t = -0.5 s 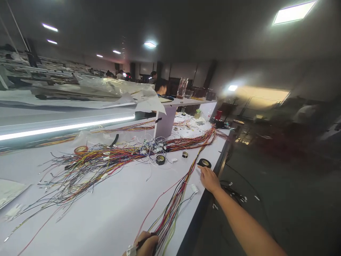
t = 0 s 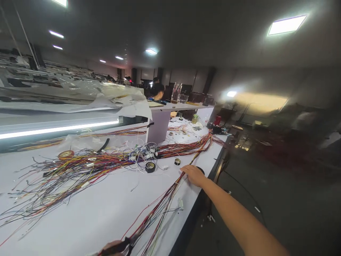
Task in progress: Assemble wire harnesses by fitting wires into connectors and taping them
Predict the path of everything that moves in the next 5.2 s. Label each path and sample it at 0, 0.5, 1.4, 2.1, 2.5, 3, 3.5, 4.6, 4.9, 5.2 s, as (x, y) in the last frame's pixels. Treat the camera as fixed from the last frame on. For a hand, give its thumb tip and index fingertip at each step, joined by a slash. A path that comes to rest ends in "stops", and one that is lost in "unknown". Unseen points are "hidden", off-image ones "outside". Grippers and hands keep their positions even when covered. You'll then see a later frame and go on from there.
multicolored wire harness with taped branch: (147, 222) (137, 221) (114, 239) outside outside (100, 250) (104, 234) (102, 243) (117, 232) (120, 227)
right hand: (181, 177)/(174, 173) (149, 209)/(149, 207) (123, 251)/(100, 250) outside outside (79, 240)/(73, 229) (89, 222)/(76, 228) (95, 233)/(84, 235) outside outside

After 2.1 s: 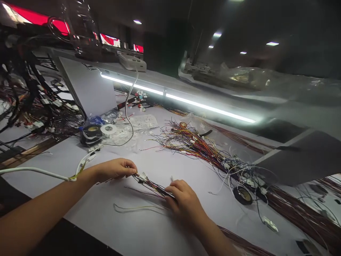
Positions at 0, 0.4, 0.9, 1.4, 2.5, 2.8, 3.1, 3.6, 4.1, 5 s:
multicolored wire harness with taped branch: (164, 194) (165, 197) (173, 203) (178, 197) (176, 201) (187, 210) (191, 210) (186, 204) (186, 205) (185, 209)
left hand: (130, 175)/(128, 179) (126, 178)/(126, 182) (140, 182)/(145, 181) (167, 233)/(170, 215) (154, 240)/(156, 219) (143, 214)/(142, 207) (158, 234)/(159, 216) (125, 183)/(125, 174) (151, 199)/(152, 189) (156, 211)/(159, 192)
right hand: (161, 199)/(156, 194) (161, 190)/(161, 193) (168, 182)/(167, 171) (174, 178)/(168, 172) (175, 189)/(170, 182) (170, 235)/(168, 232) (167, 234)/(164, 231) (180, 214)/(173, 210) (172, 229)/(165, 222) (180, 207)/(179, 199)

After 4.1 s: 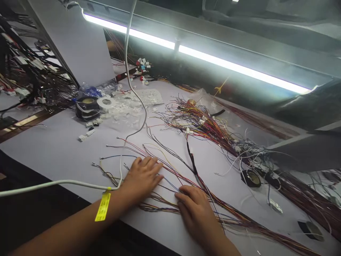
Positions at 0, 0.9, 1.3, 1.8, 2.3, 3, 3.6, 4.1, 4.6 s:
multicolored wire harness with taped branch: (192, 185) (190, 188) (192, 185) (193, 187) (194, 188) (193, 185) (171, 183) (172, 182) (176, 183)
left hand: (155, 177)/(156, 167) (159, 188)/(162, 171) (151, 151)/(153, 149) (164, 146)/(162, 148) (184, 168)/(180, 170) (153, 152)/(151, 156) (132, 170)/(140, 159) (118, 195)/(128, 187) (127, 152)/(130, 153)
right hand: (175, 206)/(168, 199) (185, 187)/(184, 178) (190, 179)/(188, 168) (191, 178)/(189, 166) (191, 178)/(190, 166) (192, 178)/(189, 166) (167, 182)/(162, 182) (175, 176)/(171, 176) (179, 174)/(174, 174)

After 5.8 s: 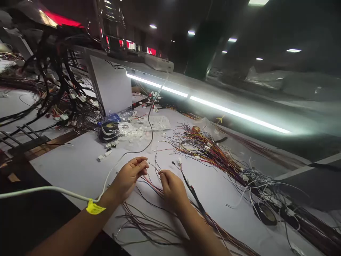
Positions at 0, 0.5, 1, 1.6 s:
multicolored wire harness with taped branch: (163, 197) (158, 194) (155, 195) (161, 193)
left hand: (140, 164)/(139, 162) (147, 169)/(150, 167) (147, 172)/(151, 176) (146, 169)/(149, 165)
right hand: (155, 177)/(151, 177) (149, 176)/(144, 181) (150, 179)/(148, 178) (155, 177)/(153, 179)

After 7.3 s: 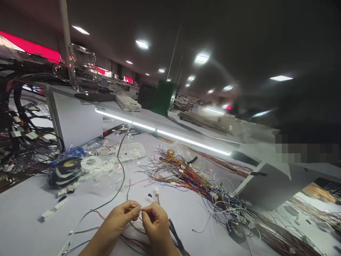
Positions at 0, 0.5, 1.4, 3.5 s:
multicolored wire harness with taped branch: (137, 238) (144, 241) (144, 241) outside
right hand: (137, 215)/(134, 219) (139, 212)/(138, 213) stops

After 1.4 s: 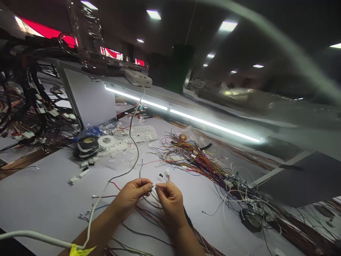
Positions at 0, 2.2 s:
multicolored wire harness with taped branch: (153, 215) (200, 236)

